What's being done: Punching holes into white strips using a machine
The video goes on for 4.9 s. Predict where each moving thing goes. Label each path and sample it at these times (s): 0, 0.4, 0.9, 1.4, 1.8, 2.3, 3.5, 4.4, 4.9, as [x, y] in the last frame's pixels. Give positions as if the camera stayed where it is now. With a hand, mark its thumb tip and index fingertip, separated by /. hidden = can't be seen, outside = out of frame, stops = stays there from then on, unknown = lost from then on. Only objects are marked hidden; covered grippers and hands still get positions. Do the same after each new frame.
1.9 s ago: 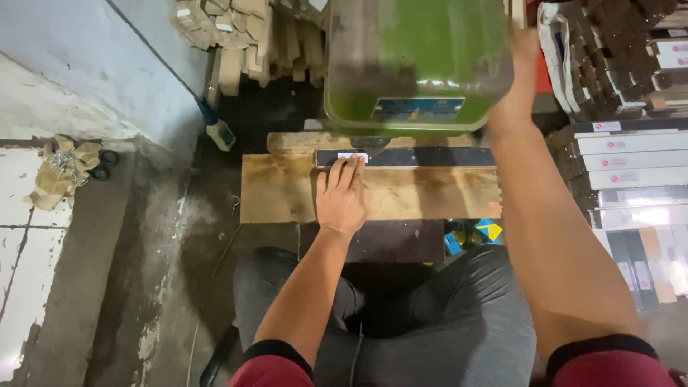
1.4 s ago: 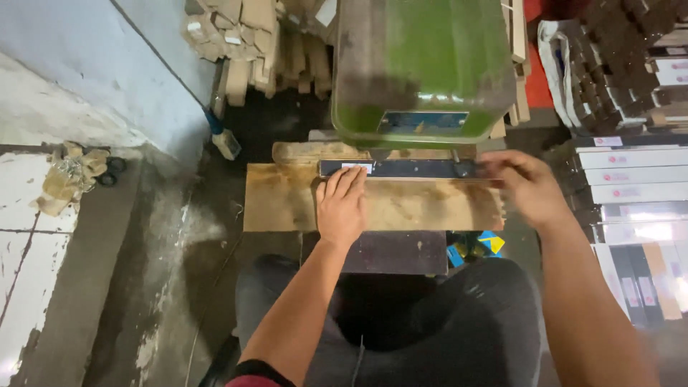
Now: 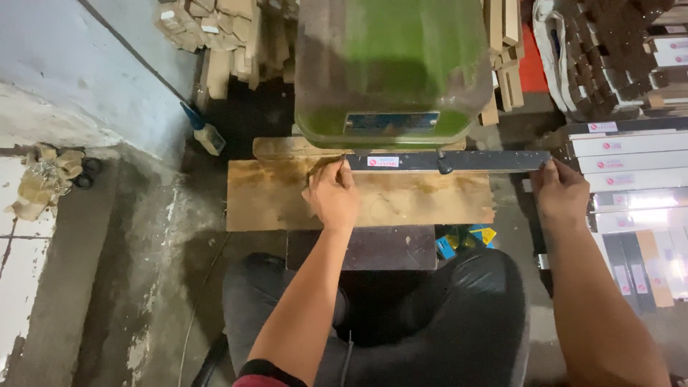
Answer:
black-faced wooden strip bundle: [446, 161] [444, 161] [435, 161] [441, 164] [441, 164] [443, 163] [447, 163] [362, 174] [317, 168]
drill press feed handle with black knobs: [443, 161] [443, 161] [463, 153] [441, 165] [461, 150] [459, 149] [441, 161] stops
left hand: [342, 166]/[346, 165] [342, 167]/[344, 168] [343, 166]/[341, 170] [342, 167]/[342, 171] [342, 169]/[341, 172] [344, 166]/[342, 172] [347, 168]/[345, 173] [253, 185]/[254, 188] [206, 177]/[209, 178]
right hand: [550, 163]/[546, 160] [497, 152]/[492, 147] [426, 131]/[426, 149] [492, 30]/[479, 25] [467, 166]/[465, 154] [467, 162]/[465, 149] [444, 163]/[439, 182] [468, 177]/[468, 178] [417, 171]/[422, 169]

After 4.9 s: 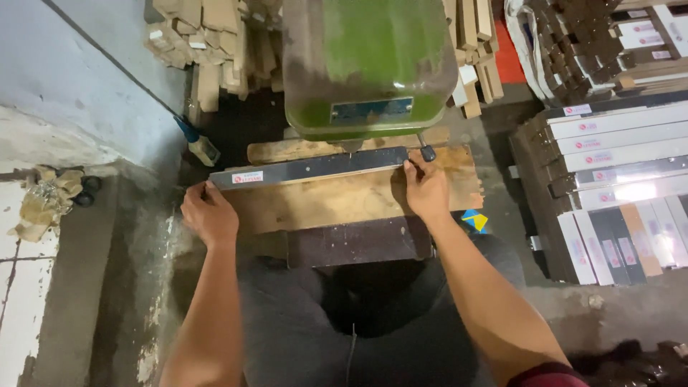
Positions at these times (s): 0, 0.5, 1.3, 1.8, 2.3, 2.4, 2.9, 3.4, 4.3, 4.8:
drill press feed handle with black knobs: [426, 148] [426, 148] [432, 146] [450, 136] [456, 112] [445, 132] [442, 135] [469, 93] [432, 148] [432, 149]
left hand: [203, 185]/[206, 186] [204, 177]/[201, 175] [335, 168]/[334, 159] [341, 172]/[334, 161] [341, 170]/[330, 161] [341, 170]/[332, 161] [340, 170]/[333, 162] [326, 176]/[336, 160] [336, 172]/[334, 160] [215, 182]/[205, 179]
right hand: [405, 164]/[410, 162] [403, 162]/[406, 164] [412, 142]/[420, 159] [426, 47]/[419, 46] [450, 135]/[449, 100] [446, 154]/[446, 125] [447, 156]/[442, 134] [463, 91]/[467, 73] [437, 150]/[426, 155] [406, 163]/[406, 163]

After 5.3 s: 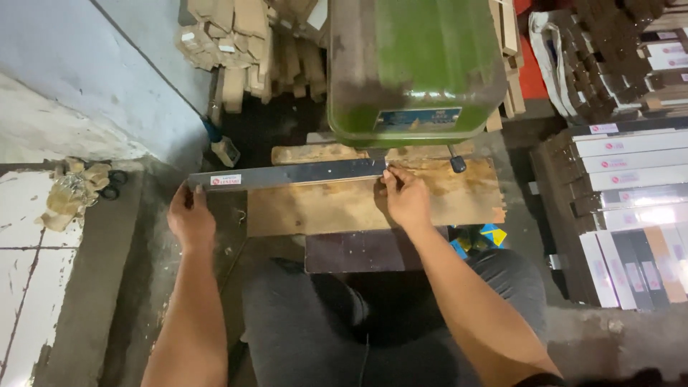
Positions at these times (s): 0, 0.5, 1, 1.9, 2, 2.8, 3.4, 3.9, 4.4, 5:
black-faced wooden strip bundle: [288, 174] [290, 173] [287, 173] [286, 174] [286, 174] [288, 173] [289, 174] [288, 174] [287, 174] [366, 186]
drill press feed handle with black knobs: [456, 160] [456, 160] [458, 159] [499, 111] [492, 122] [476, 143] [504, 60] [469, 146] [457, 161] [457, 161]
left hand: [198, 189]/[187, 186] [283, 174]/[259, 151] [360, 176]/[359, 168] [355, 177]/[354, 165] [360, 176]/[353, 165] [361, 177]/[356, 166] [352, 182]/[356, 165] [358, 178]/[357, 166] [234, 160]/[188, 163] [293, 192]/[265, 184]
right hand: [387, 176]/[388, 175] [425, 171]/[423, 171] [436, 157]/[440, 179] [497, 109]/[494, 83] [497, 132]/[492, 112] [480, 158]/[475, 143] [487, 62]/[492, 50] [451, 145]/[453, 138] [399, 176]/[396, 175] [468, 182]/[469, 188]

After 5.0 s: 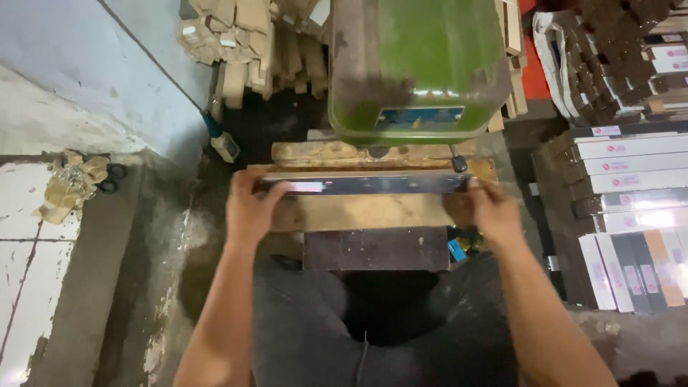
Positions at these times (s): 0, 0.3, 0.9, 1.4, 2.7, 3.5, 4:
black-faced wooden strip bundle: [365, 184] [426, 176] [435, 166] [435, 164] [437, 160] stops
left hand: [292, 187]/[265, 179] [342, 188]/[332, 170] [353, 177]/[351, 160] [352, 181]/[349, 161] [351, 173]/[347, 158] stops
right hand: [468, 182]/[469, 188] [529, 173]/[528, 177] [521, 154]/[518, 150] [446, 157]/[446, 167] [455, 178]/[456, 162] [440, 148]/[448, 149] [504, 160]/[515, 146]

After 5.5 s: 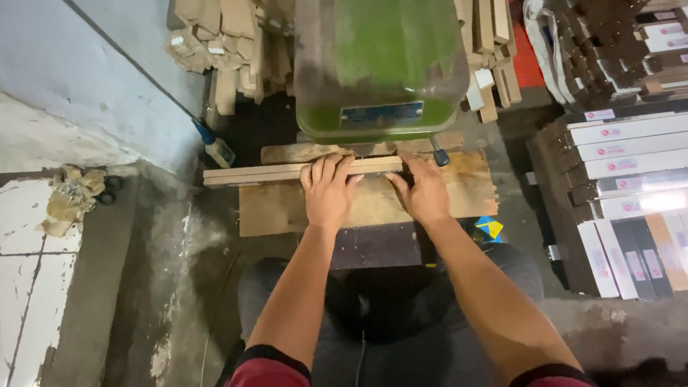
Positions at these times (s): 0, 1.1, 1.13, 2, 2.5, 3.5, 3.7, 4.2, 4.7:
black-faced wooden strip bundle: [304, 171] [296, 171] [296, 170] [301, 165] [300, 164] [293, 177] [303, 200] outside outside
drill press feed handle with black knobs: [440, 154] [451, 141] [465, 133] [436, 155] [455, 144] [449, 148] stops
left hand: [361, 176]/[351, 158] [357, 174]/[350, 158] [357, 174]/[350, 157] [358, 171]/[354, 152] [358, 169]/[351, 154] [312, 180]/[312, 158] [314, 198]/[319, 186] [554, 358]/[587, 344] outside
right hand: [387, 178]/[399, 155] [432, 135]/[446, 158] [431, 136]/[446, 158] [446, 155]/[433, 154] [419, 129]/[430, 135] [469, 264]/[455, 252] [462, 290]/[452, 273] [571, 362]/[590, 336] outside

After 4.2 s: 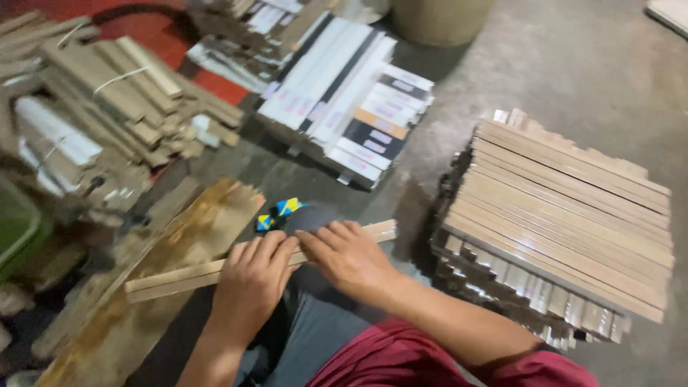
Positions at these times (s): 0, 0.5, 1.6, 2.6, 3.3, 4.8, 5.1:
black-faced wooden strip bundle: [263, 261] [570, 163] [586, 137] [575, 131] [500, 124] stops
white strip with pink label: hidden hidden [356, 91] [356, 91] [351, 87] [291, 198] [240, 263]
left hand: [297, 265]/[298, 240] [409, 173]/[418, 153] [511, 219]/[530, 180] [424, 190]/[422, 182] [320, 174]/[316, 170] [220, 288]/[249, 295] [152, 368]/[179, 351]
right hand: [304, 257]/[298, 233] [537, 189]/[537, 176] [596, 163]/[588, 157] [472, 122]/[479, 112] [322, 124]/[333, 135] [289, 208]/[295, 212] [296, 186]/[306, 167]

